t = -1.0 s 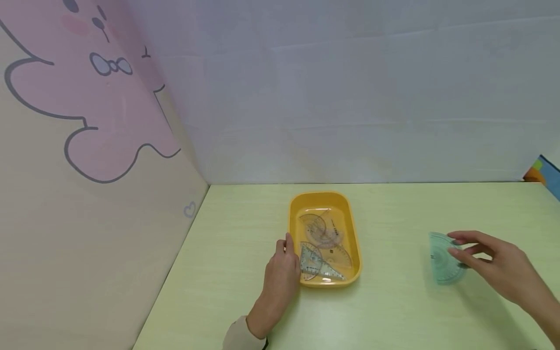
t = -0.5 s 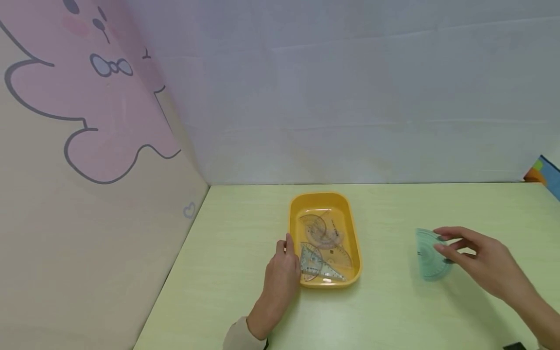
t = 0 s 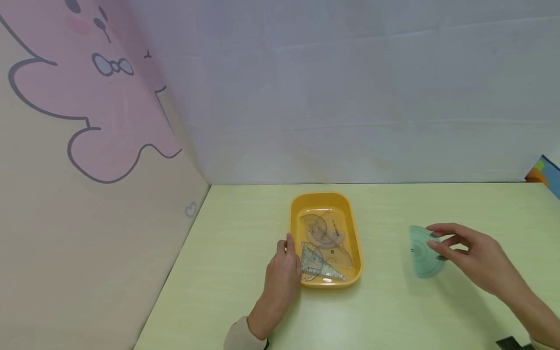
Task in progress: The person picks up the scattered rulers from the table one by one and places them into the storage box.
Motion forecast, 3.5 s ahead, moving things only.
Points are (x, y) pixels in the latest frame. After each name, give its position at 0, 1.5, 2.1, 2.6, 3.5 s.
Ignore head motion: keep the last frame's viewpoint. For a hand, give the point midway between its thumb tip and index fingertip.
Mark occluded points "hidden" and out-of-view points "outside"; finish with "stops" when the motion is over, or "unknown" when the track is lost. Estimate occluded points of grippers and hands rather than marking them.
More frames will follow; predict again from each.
green translucent protractor: (426, 252) (383, 237) (369, 235) (362, 232) hidden
right hand: (428, 236) (383, 221) (370, 220) (361, 217) unknown

